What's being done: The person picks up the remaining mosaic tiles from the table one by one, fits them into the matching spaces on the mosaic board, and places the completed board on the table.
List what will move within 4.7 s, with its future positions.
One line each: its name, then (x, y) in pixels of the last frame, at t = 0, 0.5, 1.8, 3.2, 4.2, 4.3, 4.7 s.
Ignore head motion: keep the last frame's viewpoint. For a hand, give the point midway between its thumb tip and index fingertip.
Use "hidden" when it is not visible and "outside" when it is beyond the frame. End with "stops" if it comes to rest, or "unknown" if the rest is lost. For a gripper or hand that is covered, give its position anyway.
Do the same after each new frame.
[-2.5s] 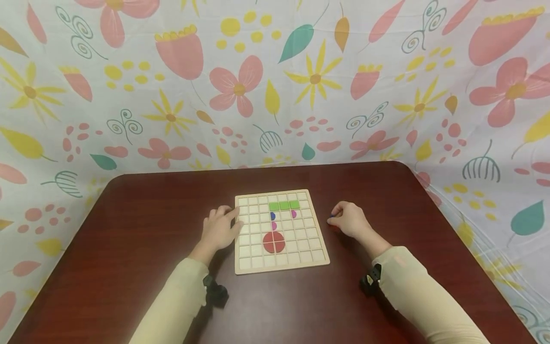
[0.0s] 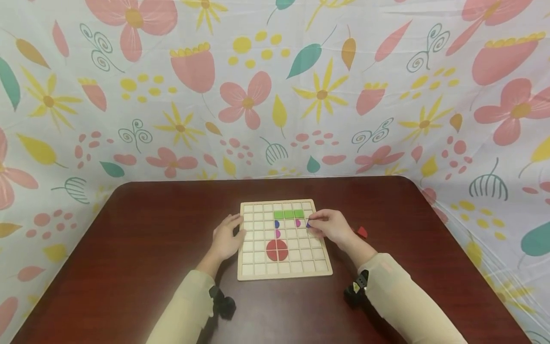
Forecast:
blue semicircle tile: (308, 226) (303, 228) (300, 233) stops
right hand: (318, 221) (312, 224) (308, 229) (308, 230) (312, 224) (314, 224) (318, 225)

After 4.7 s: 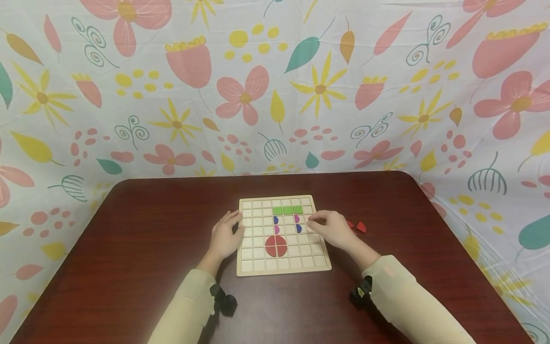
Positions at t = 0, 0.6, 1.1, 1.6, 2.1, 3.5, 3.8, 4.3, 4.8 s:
right hand: (317, 221) (325, 221) (333, 222) (342, 221) (352, 222) (351, 236) (350, 236) (347, 233) (343, 231)

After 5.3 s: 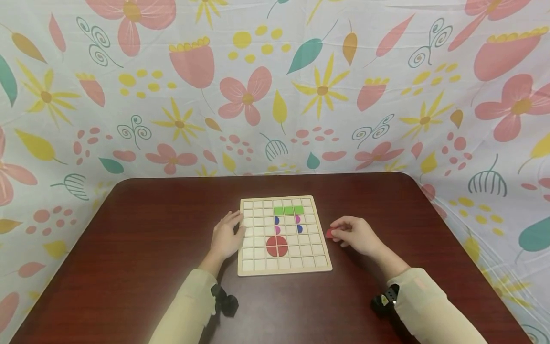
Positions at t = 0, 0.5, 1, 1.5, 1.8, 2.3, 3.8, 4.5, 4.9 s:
red quarter-circle tile: (329, 234) (324, 232) (318, 232) (312, 232) (308, 232) (302, 235) (294, 239) stops
right hand: (340, 230) (335, 229) (328, 228) (322, 229) (318, 230) (313, 232) (303, 236) (305, 237) (310, 235)

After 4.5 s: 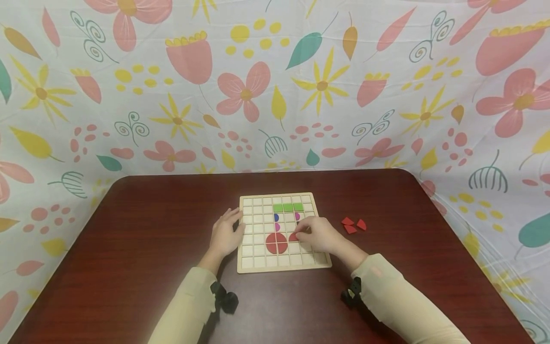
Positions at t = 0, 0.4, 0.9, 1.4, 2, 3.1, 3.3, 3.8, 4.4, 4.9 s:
right hand: (304, 234) (309, 232) (316, 228) (325, 228) (333, 227) (350, 220) (354, 219) (359, 220) (358, 227) (359, 229)

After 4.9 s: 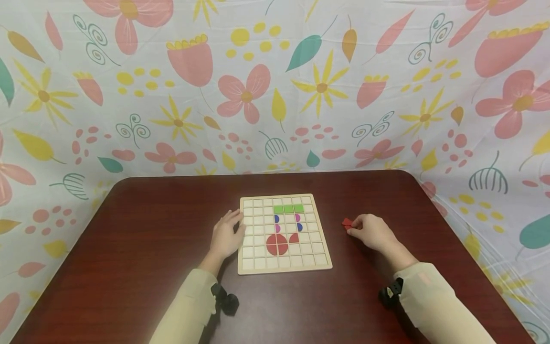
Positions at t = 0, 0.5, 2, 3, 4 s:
red quarter-circle tile: (350, 229) (349, 229) (345, 230) (332, 231) (319, 234)
right hand: (359, 230) (359, 228) (353, 223) (341, 225) (327, 228)

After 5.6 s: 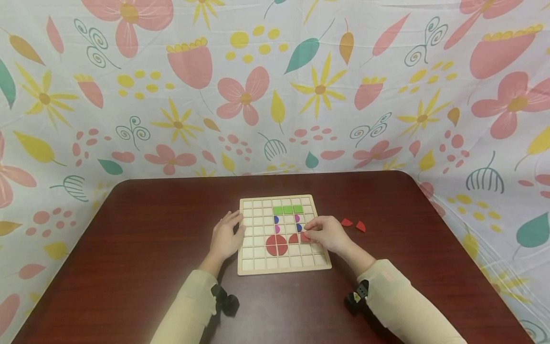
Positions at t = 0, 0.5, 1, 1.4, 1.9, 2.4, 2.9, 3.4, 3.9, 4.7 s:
right hand: (313, 232) (311, 232) (310, 232) (310, 233) (311, 231) (314, 229) (322, 228) (335, 226) (346, 222) (359, 218)

